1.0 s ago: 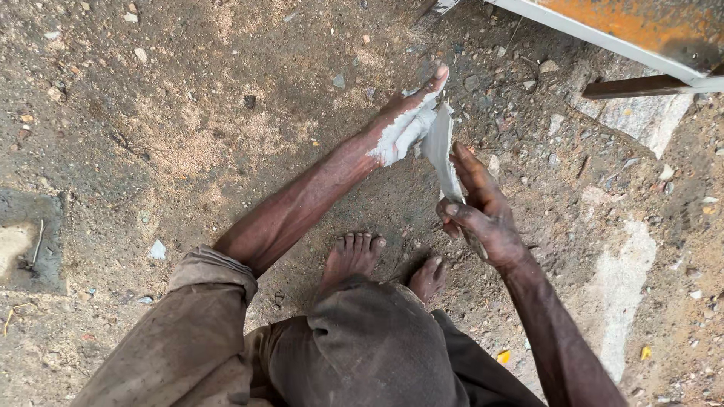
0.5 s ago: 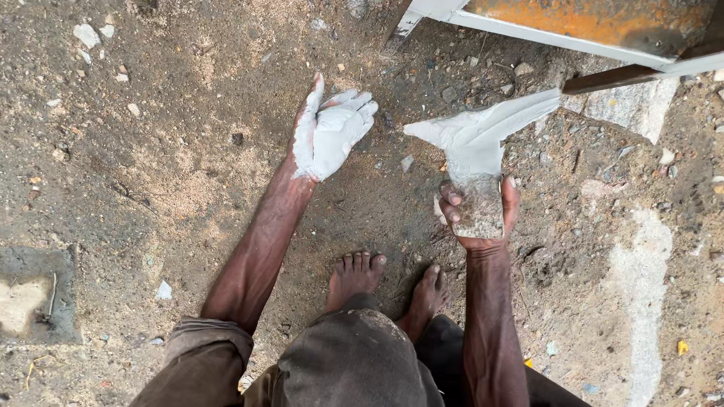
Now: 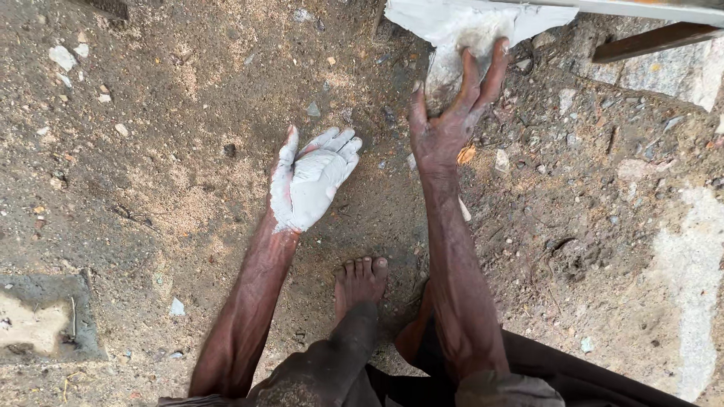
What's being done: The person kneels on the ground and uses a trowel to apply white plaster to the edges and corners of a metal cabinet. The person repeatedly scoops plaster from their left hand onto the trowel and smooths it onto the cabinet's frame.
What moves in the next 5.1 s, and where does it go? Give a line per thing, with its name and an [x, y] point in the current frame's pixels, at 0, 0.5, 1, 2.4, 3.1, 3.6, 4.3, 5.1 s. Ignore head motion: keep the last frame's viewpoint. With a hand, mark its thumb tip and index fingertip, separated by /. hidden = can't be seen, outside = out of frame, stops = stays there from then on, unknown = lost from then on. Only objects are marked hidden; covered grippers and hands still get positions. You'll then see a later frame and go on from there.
T-shaped plaster-coated trowel: [466, 32] [459, 36] [495, 41] [482, 47] [462, 46] [488, 39] [490, 44] [502, 78]
left hand: [286, 132]/[335, 128] [281, 173]/[325, 169] [293, 179]/[336, 175] [298, 183]/[340, 179] [296, 187]/[340, 182] unknown
right hand: [415, 79]/[475, 52] [408, 57]/[469, 37] [445, 69]/[510, 48] [431, 78]/[489, 58] [429, 75]/[475, 41] [439, 59]/[499, 39] [442, 77]/[500, 56] [470, 132]/[514, 93]

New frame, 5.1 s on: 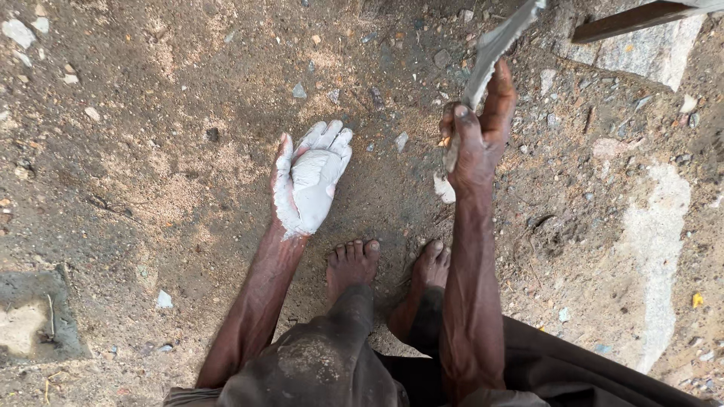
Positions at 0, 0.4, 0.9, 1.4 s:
T-shaped plaster-coated trowel: [489, 57] [414, 138] [515, 80] [437, 56]
left hand: [281, 137]/[323, 123] [326, 88]/[401, 70] [280, 95]/[341, 74] [286, 154]/[330, 138]
right hand: [458, 112]/[500, 72] [416, 205]/[436, 141] [518, 148]/[535, 83] [475, 121]/[451, 63]

